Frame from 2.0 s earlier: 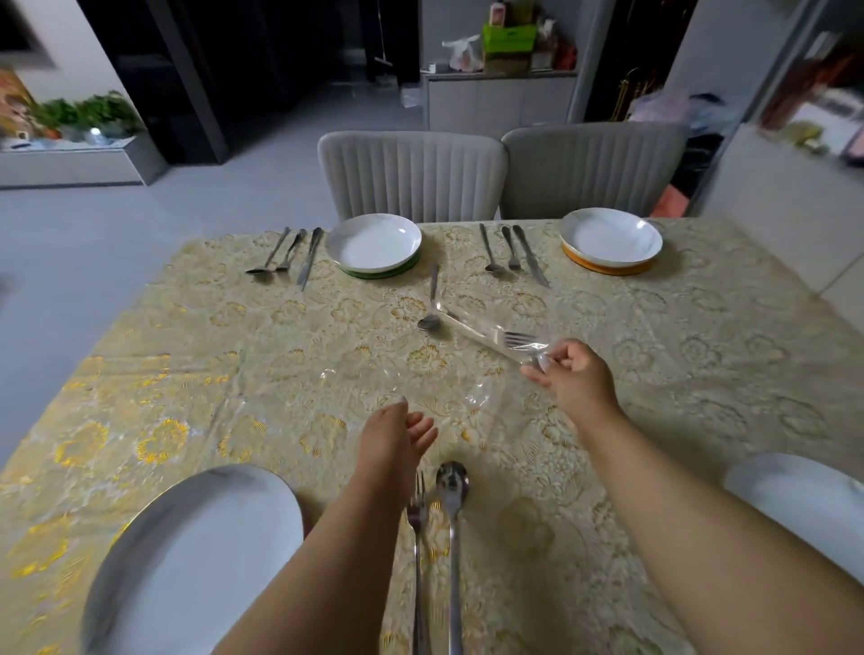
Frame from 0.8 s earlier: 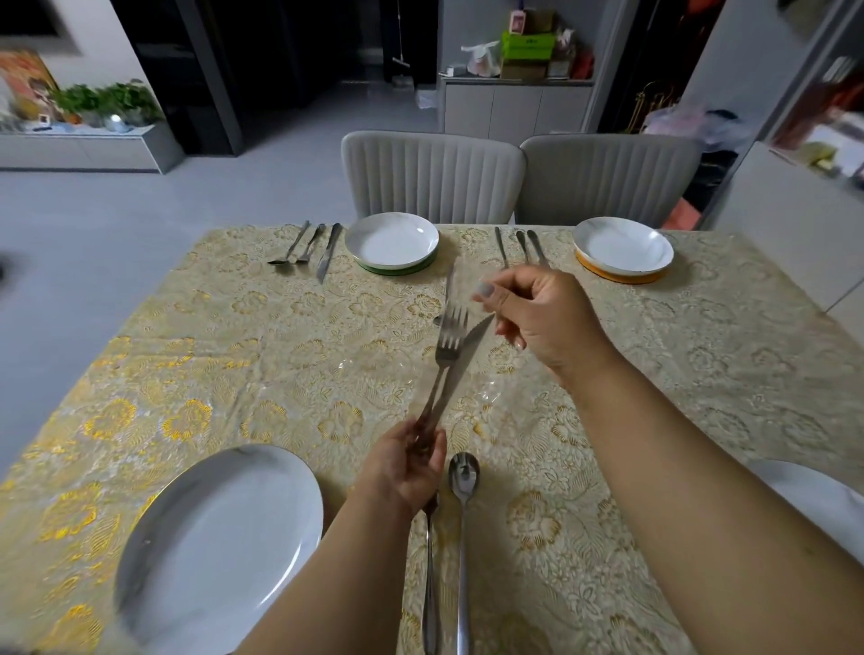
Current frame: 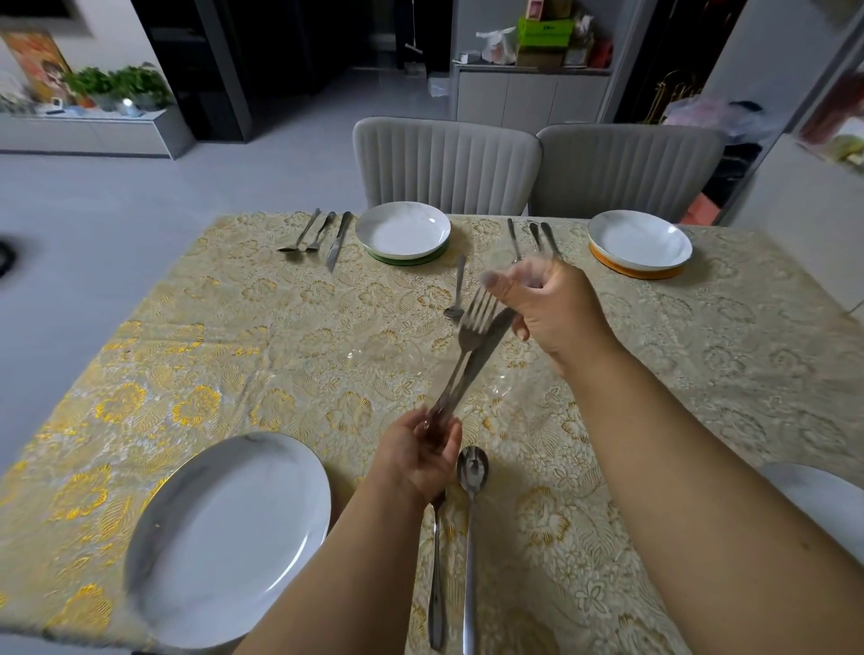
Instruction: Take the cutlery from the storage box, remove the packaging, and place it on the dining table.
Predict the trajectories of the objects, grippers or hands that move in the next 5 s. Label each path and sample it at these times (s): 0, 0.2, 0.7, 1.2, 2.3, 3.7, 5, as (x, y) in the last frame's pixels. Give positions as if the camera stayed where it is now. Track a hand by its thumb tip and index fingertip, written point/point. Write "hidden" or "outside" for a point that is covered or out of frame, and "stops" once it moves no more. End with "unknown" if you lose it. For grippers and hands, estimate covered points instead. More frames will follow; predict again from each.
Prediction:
clear plastic cutlery wrapper: (473, 348) (471, 349) (491, 320) (494, 324) (563, 302) (547, 361) (547, 361)
steel table knife: (471, 367) (470, 368) (476, 359) (475, 366) (461, 400) (425, 346) (514, 309)
steel fork: (459, 362) (458, 362) (468, 348) (469, 355) (457, 394) (433, 354) (515, 315)
steel spoon: (458, 290) (458, 290) (458, 290) (458, 290) (458, 290) (458, 290) (525, 336)
left hand: (434, 405)/(455, 410) (428, 410)/(451, 412) (438, 420)/(443, 417) (439, 431)/(433, 420) (403, 426)/(412, 434) (430, 382)/(447, 388) (509, 358)/(529, 372)
right hand: (478, 272)/(495, 284) (479, 289)/(485, 291) (514, 249)/(506, 259) (525, 256)/(515, 268) (613, 256)/(601, 263) (472, 317)/(461, 338) (560, 308)/(550, 290)

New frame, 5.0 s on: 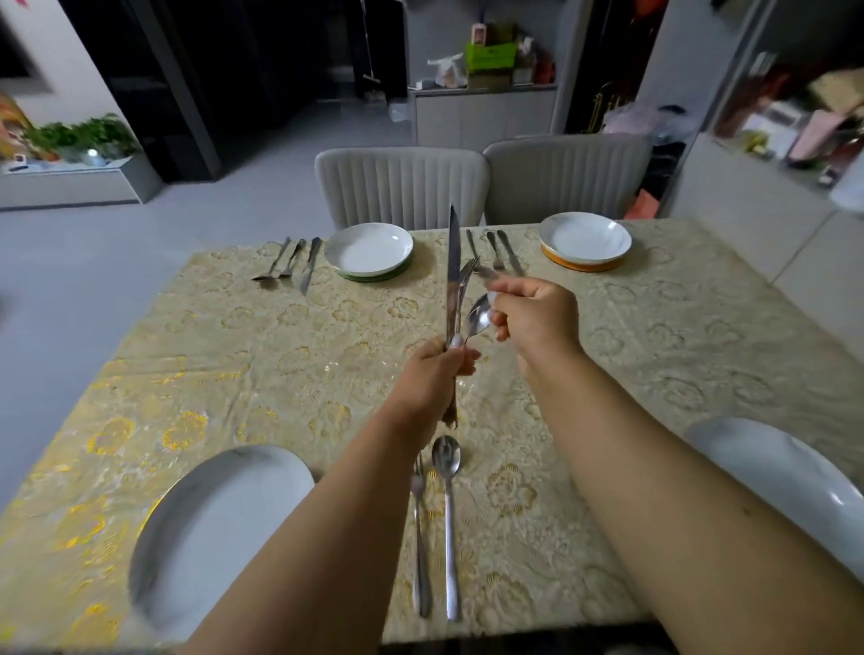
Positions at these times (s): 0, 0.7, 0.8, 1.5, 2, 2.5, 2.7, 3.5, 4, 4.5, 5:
steel table knife: (452, 304) (791, 489) outside outside outside outside outside outside stops
steel fork: (459, 311) (570, 392) (620, 373) (848, 410) (778, 399) (778, 396) (794, 395) (838, 396) outside outside outside
steel spoon: (473, 328) (648, 377) (675, 385) outside (805, 429) (812, 428) (829, 428) outside outside outside outside
left hand: (459, 348)/(475, 357) (573, 403)/(572, 417) (613, 407)/(604, 406) (830, 437)/(845, 445) (766, 431)/(769, 437) (764, 426)/(768, 424) (787, 417)/(779, 416) (817, 421)/(848, 434) outside (828, 419)/(855, 430) (832, 406)/(851, 411)
right hand: (497, 300)/(485, 286) (572, 364)/(600, 392) (586, 369)/(613, 394) outside outside/(858, 416) (837, 470)/(828, 472) (847, 468)/(832, 462) (845, 417)/(833, 431) outside outside outside

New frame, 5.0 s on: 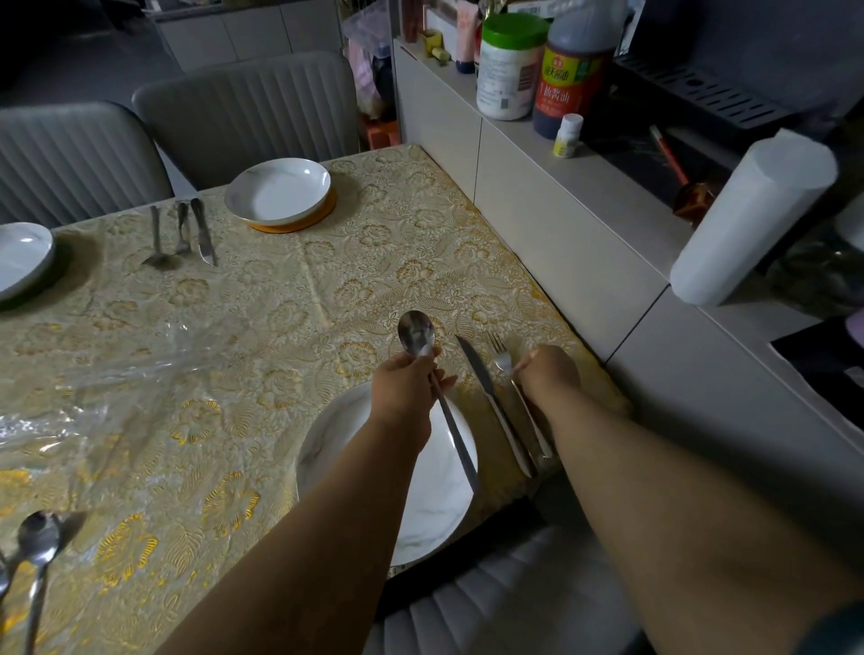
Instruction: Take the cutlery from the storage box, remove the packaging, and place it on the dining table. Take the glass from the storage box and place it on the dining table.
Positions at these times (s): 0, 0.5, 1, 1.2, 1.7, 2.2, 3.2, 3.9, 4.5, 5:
steel spoon: (437, 394) (476, 361) (548, 382) (539, 378) (519, 396) (485, 428) hidden hidden hidden hidden
left hand: (431, 351)/(442, 353) (448, 326)/(459, 338) (450, 341)/(464, 349) (443, 344)/(455, 351) (389, 362)/(408, 364) (122, 515)/(141, 518) unknown
right hand: (523, 369)/(523, 371) (453, 354)/(465, 354) (553, 369)/(551, 367) (545, 361)/(551, 360) (473, 318)/(475, 327) (171, 419)/(192, 441) unknown

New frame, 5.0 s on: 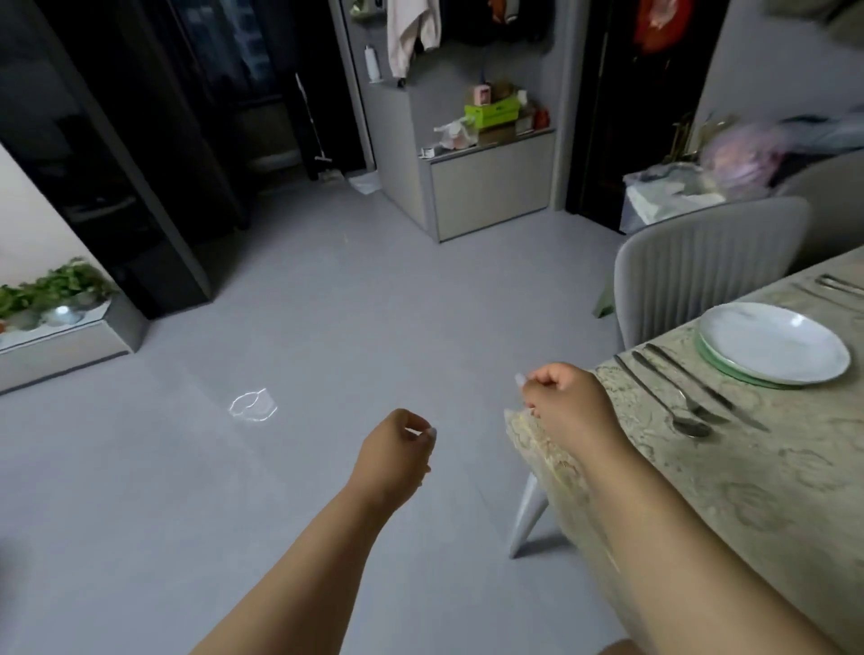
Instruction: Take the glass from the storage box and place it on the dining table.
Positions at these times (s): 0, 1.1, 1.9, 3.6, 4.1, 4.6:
left hand: (426, 424)/(427, 429) (559, 179)/(560, 187) (644, 130)/(639, 136) (672, 194)/(674, 198) (662, 212)/(659, 213) (660, 220)/(661, 219)
right hand: (517, 374)/(522, 392) (598, 182)/(592, 189) (667, 139)/(662, 143) (703, 187)/(699, 191) (691, 210)/(698, 218) (684, 214)/(701, 206)

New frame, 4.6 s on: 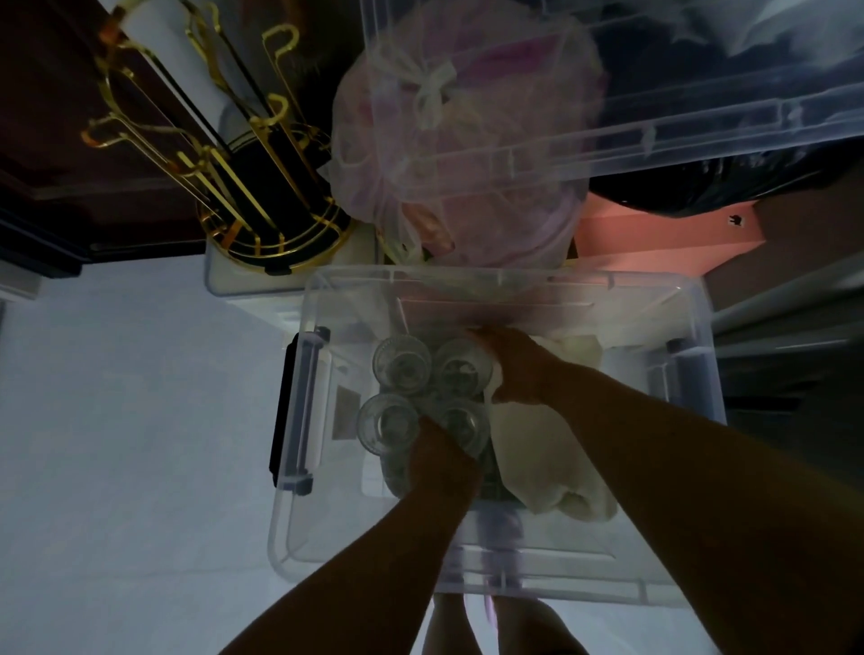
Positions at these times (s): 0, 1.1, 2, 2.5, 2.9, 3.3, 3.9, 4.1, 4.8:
clear ribbed drinking glass: (462, 427) (464, 436) hidden hidden hidden outside outside stops
clear ribbed drinking glass: (463, 369) (491, 352) hidden hidden hidden hidden hidden hidden hidden
left hand: (462, 463)/(432, 425) (487, 474)/(467, 406) unknown
right hand: (485, 399)/(469, 321) (482, 395)/(492, 309) unknown

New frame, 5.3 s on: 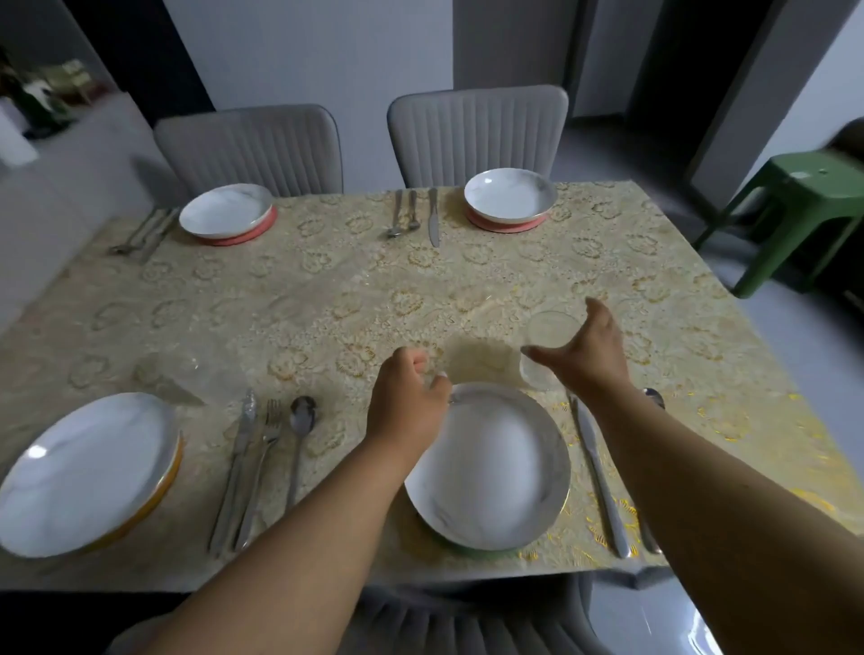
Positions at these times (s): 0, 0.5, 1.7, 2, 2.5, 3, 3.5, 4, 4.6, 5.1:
left hand: (439, 370)/(423, 348) (207, 472)/(192, 456) unknown
right hand: (525, 345)/(588, 300) (244, 395)/(281, 355) unknown

